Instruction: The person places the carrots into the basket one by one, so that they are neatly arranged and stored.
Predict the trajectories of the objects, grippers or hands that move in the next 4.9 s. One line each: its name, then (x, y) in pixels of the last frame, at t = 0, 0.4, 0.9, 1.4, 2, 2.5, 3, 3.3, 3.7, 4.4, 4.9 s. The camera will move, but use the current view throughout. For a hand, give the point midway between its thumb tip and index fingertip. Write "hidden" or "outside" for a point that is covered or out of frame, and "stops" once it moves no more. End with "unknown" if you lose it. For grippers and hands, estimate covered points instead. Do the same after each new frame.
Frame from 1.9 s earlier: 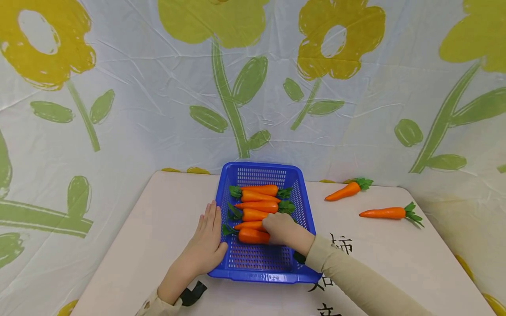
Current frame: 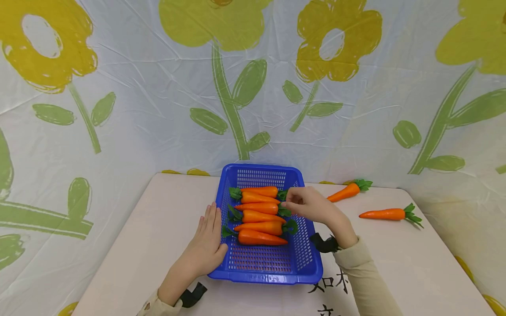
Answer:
orange toy carrot with long green leaves: (387, 214) (387, 214) (387, 214) (387, 214) (386, 215) (386, 216) (386, 217) (385, 217) (387, 212) (383, 193) (373, 181)
right hand: (287, 208) (317, 193) (372, 185) (402, 195) (399, 215) (398, 218) (399, 219) (399, 219) (400, 215) (395, 196) (384, 185)

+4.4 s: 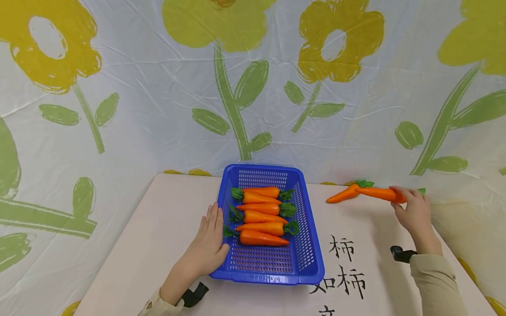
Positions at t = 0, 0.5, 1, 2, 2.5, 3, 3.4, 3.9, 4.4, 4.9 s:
orange toy carrot with long green leaves: (384, 194) (374, 182) (357, 180) (316, 185) (289, 196) (271, 215) (266, 232) (262, 244) (260, 250) (260, 251)
right hand: (397, 197) (385, 186) (370, 184) (328, 188) (301, 199) (284, 217) (277, 231) (272, 245) (269, 252) (271, 256)

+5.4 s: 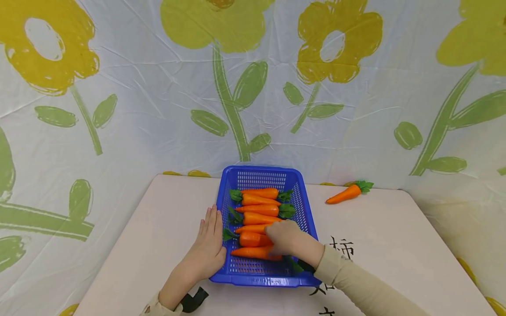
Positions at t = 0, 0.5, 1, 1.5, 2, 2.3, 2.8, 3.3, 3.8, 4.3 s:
light orange toy carrot with short green leaves: (346, 194) (346, 194) (346, 194) (346, 194) (348, 193) (349, 192) (356, 198) (366, 203) (376, 208) (379, 204)
right hand: (270, 250) (280, 228) (300, 199) (332, 188) (338, 195) (342, 200) (352, 212) (378, 222) (391, 227) (391, 223)

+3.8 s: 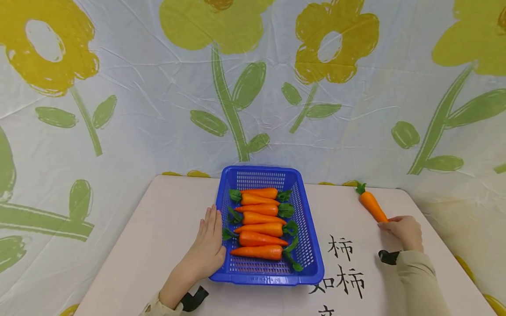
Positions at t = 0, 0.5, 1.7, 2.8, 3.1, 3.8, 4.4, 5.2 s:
light orange toy carrot with short green leaves: (373, 206) (376, 202) (343, 168) (273, 199) (264, 224) (257, 258) (257, 267) (257, 266)
right hand: (389, 226) (390, 222) (361, 185) (295, 210) (287, 230) (279, 260) (280, 267) (274, 268)

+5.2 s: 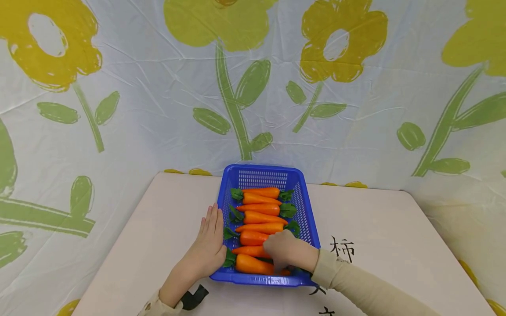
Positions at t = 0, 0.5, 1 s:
right hand: (275, 269) (277, 263) (280, 251)

